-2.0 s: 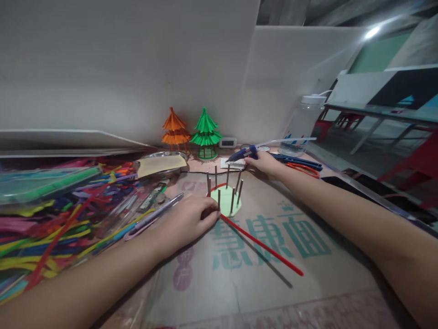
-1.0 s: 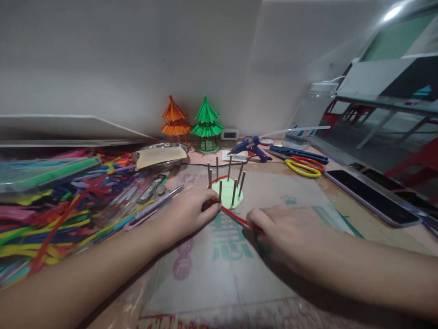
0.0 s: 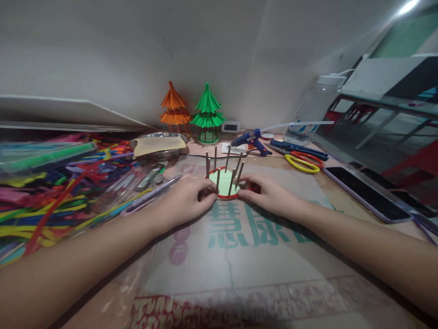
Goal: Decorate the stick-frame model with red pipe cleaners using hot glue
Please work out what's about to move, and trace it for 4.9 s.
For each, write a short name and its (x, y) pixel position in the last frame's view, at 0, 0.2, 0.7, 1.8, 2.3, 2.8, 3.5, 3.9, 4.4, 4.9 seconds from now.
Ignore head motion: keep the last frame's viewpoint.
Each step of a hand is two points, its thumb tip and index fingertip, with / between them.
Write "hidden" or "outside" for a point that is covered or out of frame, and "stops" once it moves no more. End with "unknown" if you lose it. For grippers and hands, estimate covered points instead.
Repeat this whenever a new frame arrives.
left hand: (214, 195)/(217, 198) (214, 194)/(214, 195) (212, 197)/(215, 195) (223, 206)/(222, 199) (223, 204)/(225, 204) (220, 211)/(217, 209) (222, 212)/(218, 211) (220, 203)/(219, 200) (222, 203)/(224, 203) (224, 203)/(222, 205)
right hand: (237, 193)/(233, 184) (236, 192)/(233, 185) (238, 199)/(237, 195) (236, 202)/(236, 199) (238, 203)/(235, 200) stops

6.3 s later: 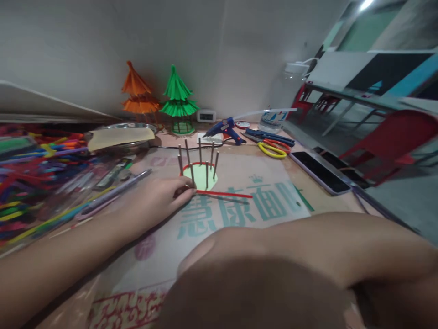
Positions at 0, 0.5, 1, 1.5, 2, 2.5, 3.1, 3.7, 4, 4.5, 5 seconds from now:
blue hot glue gun: (224, 127) (224, 127) (224, 127) (225, 127) (241, 117) (252, 182) (241, 185) (240, 186) (241, 186) (244, 181) (227, 134)

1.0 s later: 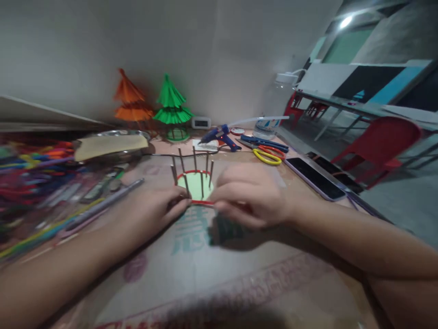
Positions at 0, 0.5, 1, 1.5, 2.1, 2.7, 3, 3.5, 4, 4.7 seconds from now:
blue hot glue gun: (218, 134) (220, 133) (235, 123) (248, 190) (237, 192) (236, 194) (237, 193) (240, 189) (221, 140) (216, 138)
right hand: (221, 188)/(224, 192) (226, 149)/(228, 139) (230, 137)/(232, 142) (238, 204)/(238, 200) (225, 206)/(239, 201) (226, 208)/(239, 203) (226, 208)/(240, 202) (231, 203)/(241, 197) (217, 149)/(223, 150) (227, 153)/(229, 142)

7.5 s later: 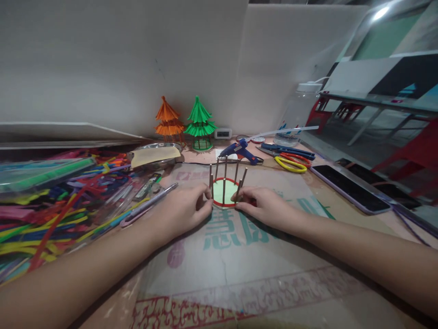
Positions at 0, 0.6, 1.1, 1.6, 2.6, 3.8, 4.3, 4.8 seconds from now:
red pipe cleaner: (224, 206) (225, 206) (225, 206) (225, 206) (220, 211) (215, 207) stops
left hand: (209, 202)/(209, 200) (217, 205)/(216, 206) (218, 208)/(217, 207) (217, 205)/(219, 205) (214, 207)/(216, 210) (210, 200)/(210, 199) stops
right hand: (236, 206)/(233, 204) (233, 206)/(231, 205) (233, 206)/(231, 206) (233, 206)/(231, 206) (249, 185)/(248, 190) unknown

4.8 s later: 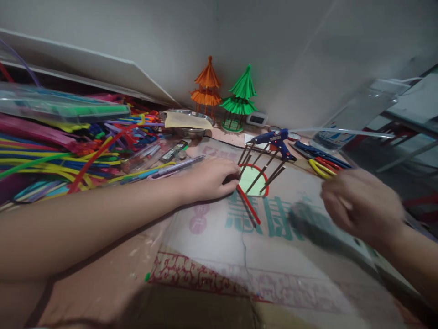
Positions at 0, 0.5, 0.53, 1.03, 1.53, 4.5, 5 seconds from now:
blue hot glue gun: (274, 138) (274, 139) (275, 138) (318, 150) (320, 191) hidden hidden

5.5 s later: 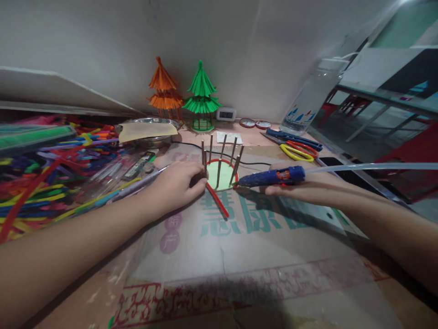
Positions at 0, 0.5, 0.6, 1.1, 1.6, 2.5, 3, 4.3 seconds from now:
blue hot glue gun: hidden (272, 117) (255, 119) (244, 125) stops

